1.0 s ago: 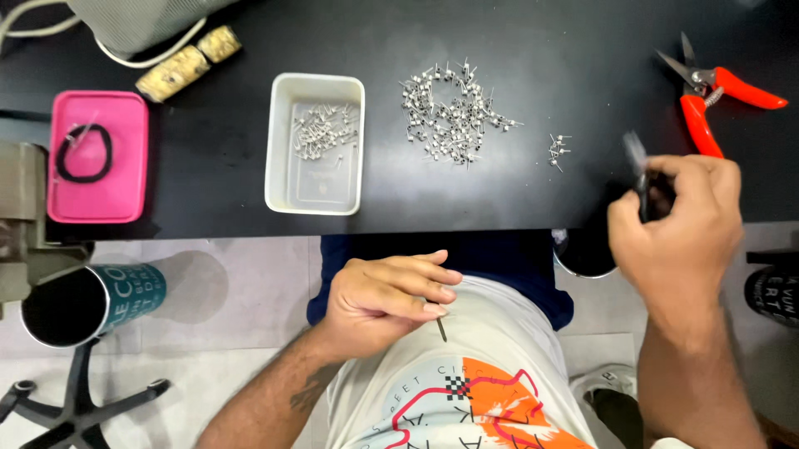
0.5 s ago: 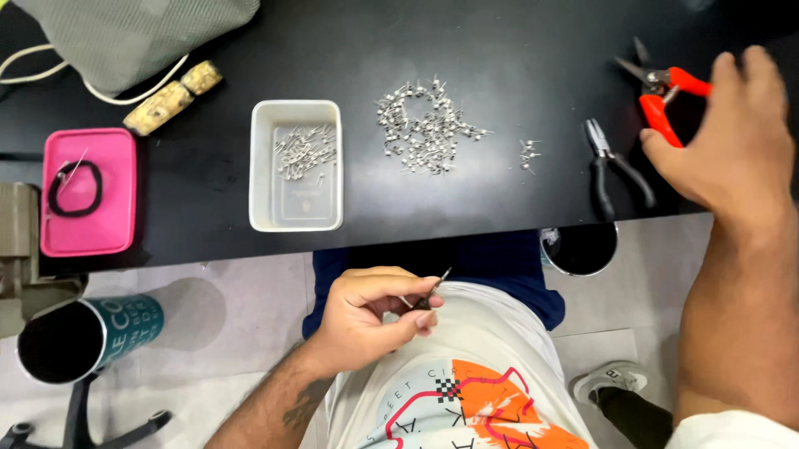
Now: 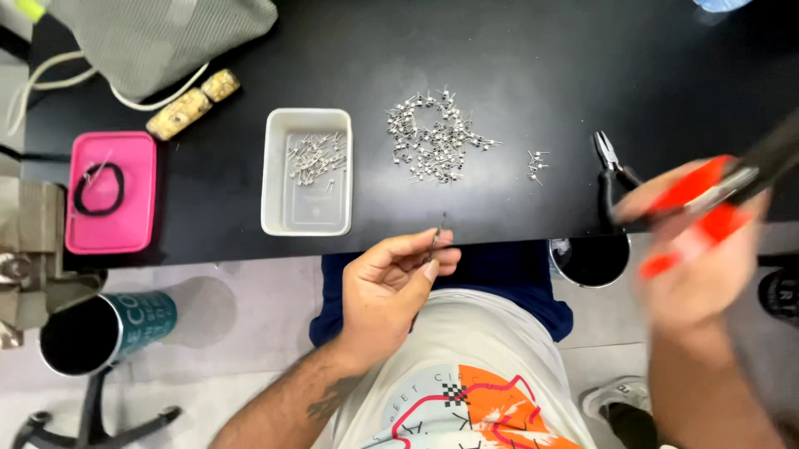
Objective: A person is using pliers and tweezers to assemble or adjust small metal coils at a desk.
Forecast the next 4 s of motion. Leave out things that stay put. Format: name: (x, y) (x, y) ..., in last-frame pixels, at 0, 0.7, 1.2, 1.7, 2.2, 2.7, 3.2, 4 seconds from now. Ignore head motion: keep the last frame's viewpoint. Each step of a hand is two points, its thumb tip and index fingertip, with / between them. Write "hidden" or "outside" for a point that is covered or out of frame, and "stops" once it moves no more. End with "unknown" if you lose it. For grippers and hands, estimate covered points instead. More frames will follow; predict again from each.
black-handled pliers: (613, 177) (613, 177) (613, 177) (613, 177) (614, 174) (548, 184) (565, 267) (489, 297)
red-handled cutters: (699, 210) (474, 270) (480, 282) (702, 123) (711, 118) stops
thin dark-handled coil tool: (429, 253) (454, 233) (470, 242) (314, 245) (370, 265) (420, 282) (461, 303) (424, 308)
small metal coil: (436, 239) (456, 215) (477, 224) (346, 233) hidden hidden hidden hidden
small metal coil: hidden hidden hidden hidden hidden (531, 172) (497, 283) (430, 286)
left hand: (436, 269)/(435, 240) (461, 249)/(456, 219) (478, 253)/(476, 223) (325, 259)/(350, 232) (259, 191)/(282, 125) (426, 291)/(441, 254) (472, 303)/(488, 284) (429, 315)/(432, 290)
right hand: (658, 240)/(663, 193) (482, 296)/(449, 258) (487, 294)/(469, 243) (681, 127)/(687, 116) (613, 199)/(639, 172) (536, 183)/(540, 181) (506, 279)/(529, 267) (490, 312)/(472, 308)

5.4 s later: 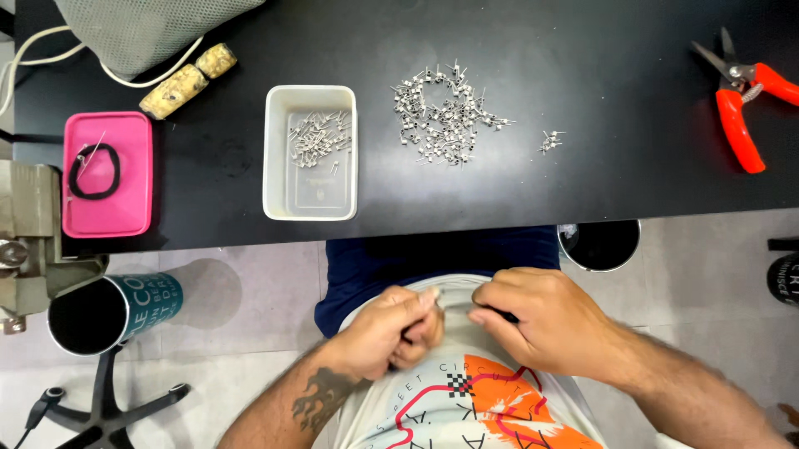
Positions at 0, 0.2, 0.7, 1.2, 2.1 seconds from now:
black-handled pliers: (494, 311) (472, 332) (507, 275) (510, 274) (488, 277)
thin dark-handled coil tool: (422, 317) (442, 363) (436, 284) (439, 298) (434, 294)
small metal coil: hidden (453, 353) (452, 267) (466, 281) (447, 269)
left hand: (435, 291)/(412, 336) (447, 349)/(415, 375) (442, 301)/(452, 270) (452, 308)/(466, 286) (436, 299)/(445, 268)
right hand: (473, 313)/(483, 312) (481, 342)/(468, 320) (482, 281)/(466, 266) (480, 270)/(473, 274) (479, 278)/(474, 269)

